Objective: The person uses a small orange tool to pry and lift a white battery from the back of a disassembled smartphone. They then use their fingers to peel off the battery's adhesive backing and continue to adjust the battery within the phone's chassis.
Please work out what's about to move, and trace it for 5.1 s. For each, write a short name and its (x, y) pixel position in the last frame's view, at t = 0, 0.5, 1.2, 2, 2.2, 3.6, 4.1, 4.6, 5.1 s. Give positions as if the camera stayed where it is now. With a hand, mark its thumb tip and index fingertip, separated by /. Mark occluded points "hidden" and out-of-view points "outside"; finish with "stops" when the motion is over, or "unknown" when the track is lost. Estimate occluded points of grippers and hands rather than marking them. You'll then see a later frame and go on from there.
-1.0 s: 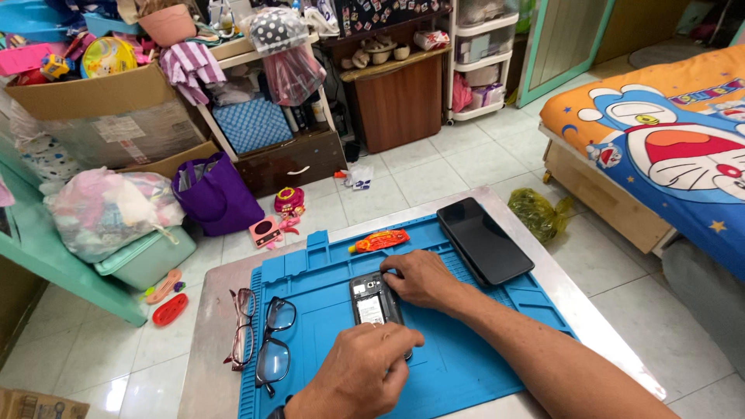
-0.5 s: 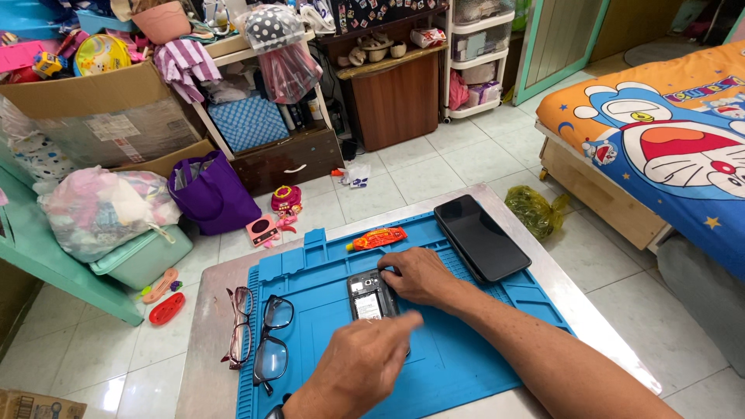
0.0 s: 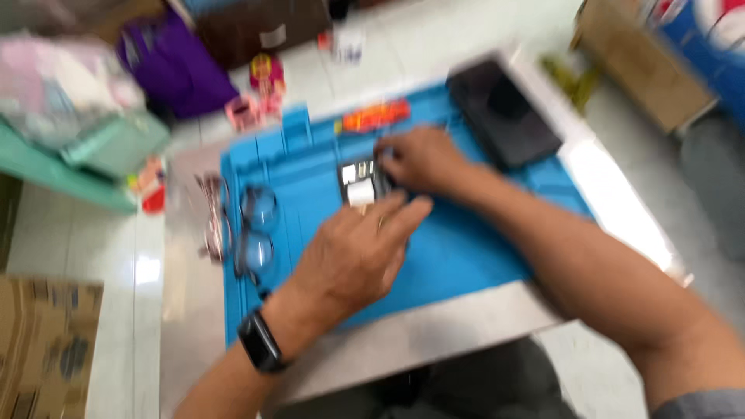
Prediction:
left hand: (398, 234)/(432, 205) (387, 227)/(424, 197) (379, 226)/(413, 205) (391, 206)/(407, 188) (386, 219)/(411, 190) (391, 223)/(422, 196) (392, 207)/(419, 173) (401, 208)/(422, 197) (403, 208)/(412, 197)
right hand: (383, 156)/(377, 148) (386, 146)/(380, 144) (383, 144)/(381, 144) (385, 144)/(383, 146) (384, 145)/(382, 145) (388, 145)/(381, 144) (381, 144)/(372, 138) (391, 143)/(384, 137) (393, 148)/(385, 144)

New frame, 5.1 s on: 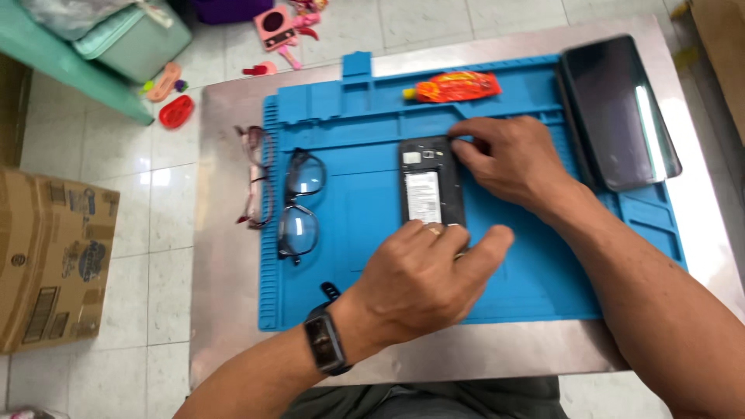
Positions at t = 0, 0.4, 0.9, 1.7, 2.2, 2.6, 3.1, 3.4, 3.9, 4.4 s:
small thin metal pry tool: hidden hidden (443, 222) (460, 222) (457, 230) (454, 237) hidden hidden hidden hidden
left hand: (489, 246)/(500, 233) (459, 245)/(484, 216) (440, 221)/(455, 187) (449, 230)/(474, 201) (457, 235)/(483, 206) (459, 232)/(492, 203) (484, 214)/(490, 189) (481, 217)/(495, 196) (460, 218)/(486, 179) (459, 227)/(494, 201)

